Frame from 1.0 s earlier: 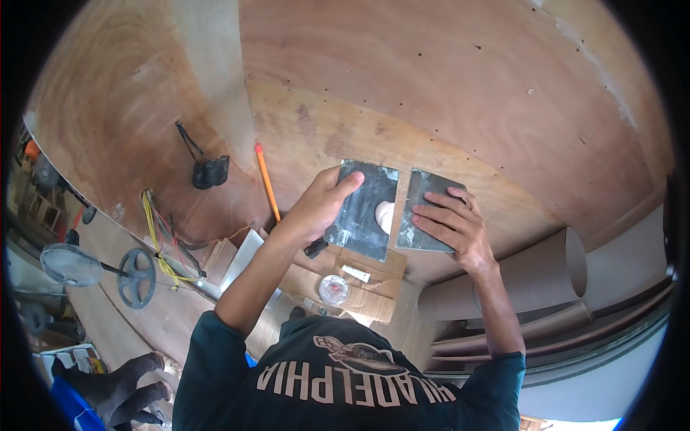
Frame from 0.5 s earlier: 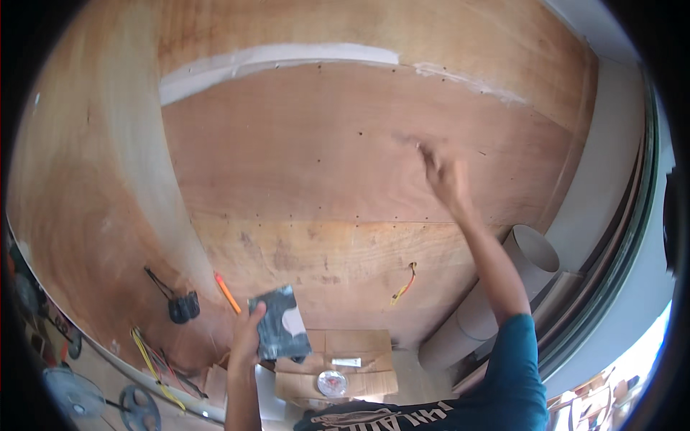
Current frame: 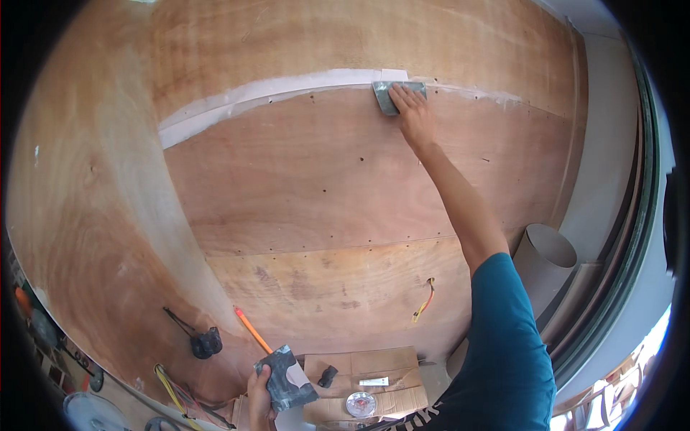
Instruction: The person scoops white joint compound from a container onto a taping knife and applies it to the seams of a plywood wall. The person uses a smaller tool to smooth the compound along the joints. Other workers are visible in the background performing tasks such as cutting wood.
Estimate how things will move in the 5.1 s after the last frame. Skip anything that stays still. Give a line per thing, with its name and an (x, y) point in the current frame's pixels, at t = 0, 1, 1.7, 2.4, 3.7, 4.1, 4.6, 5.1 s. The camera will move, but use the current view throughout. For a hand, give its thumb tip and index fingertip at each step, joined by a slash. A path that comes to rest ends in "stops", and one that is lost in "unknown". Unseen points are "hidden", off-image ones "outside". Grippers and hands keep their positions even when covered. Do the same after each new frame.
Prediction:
dark metal scraper plate with a blob of compound: (287, 380) (296, 371) (315, 365) (307, 360) (283, 381) (316, 339) (325, 358) (343, 362)
gray metal taping blade: (398, 97) (442, 84) (455, 110) (419, 70) (287, 257) (345, 338) (362, 336) (384, 383)
left hand: (265, 364)/(273, 362) (276, 357)/(283, 354) (296, 351)/(301, 347) (291, 345)/(299, 345) (264, 366)/(275, 362) (295, 333)/(303, 327) (308, 348)/(311, 337) (323, 360)/(321, 353)
right hand: (405, 106)/(392, 89) (448, 97)/(436, 77) (466, 123)/(453, 104) (413, 84)/(418, 80) (294, 254)/(295, 250) (346, 343)/(343, 328) (367, 340)/(349, 332) (393, 380)/(382, 376)

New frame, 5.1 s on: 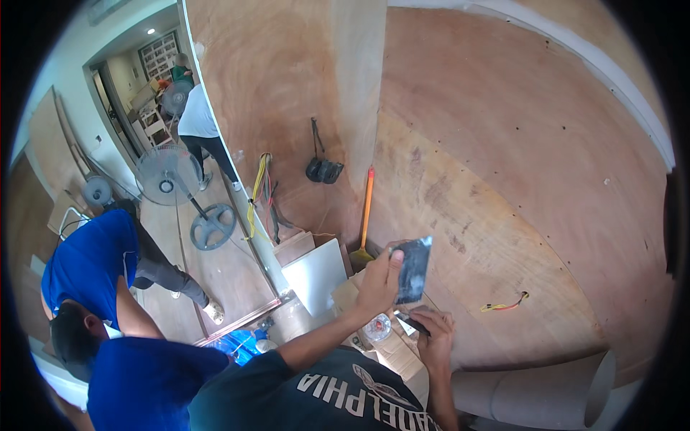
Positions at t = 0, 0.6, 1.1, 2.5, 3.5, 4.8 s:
dark metal scraper plate with a blob of compound: (411, 270) (429, 299) (450, 288) (364, 260) (361, 248) (369, 267)
gray metal taping blade: (413, 322) (455, 319) (499, 313) (550, 54) (520, 40) (558, 65)
left hand: (399, 252)/(403, 248) (425, 277)/(427, 276) (472, 260)/(476, 266) (363, 238)/(372, 243) (361, 227)/(368, 233) (369, 244)/(376, 252)
right hand: (420, 328)/(418, 315) (458, 335)/(458, 316) (485, 338)/(484, 318) (557, 70)/(547, 47) (522, 50)/(511, 33) (568, 94)/(569, 70)

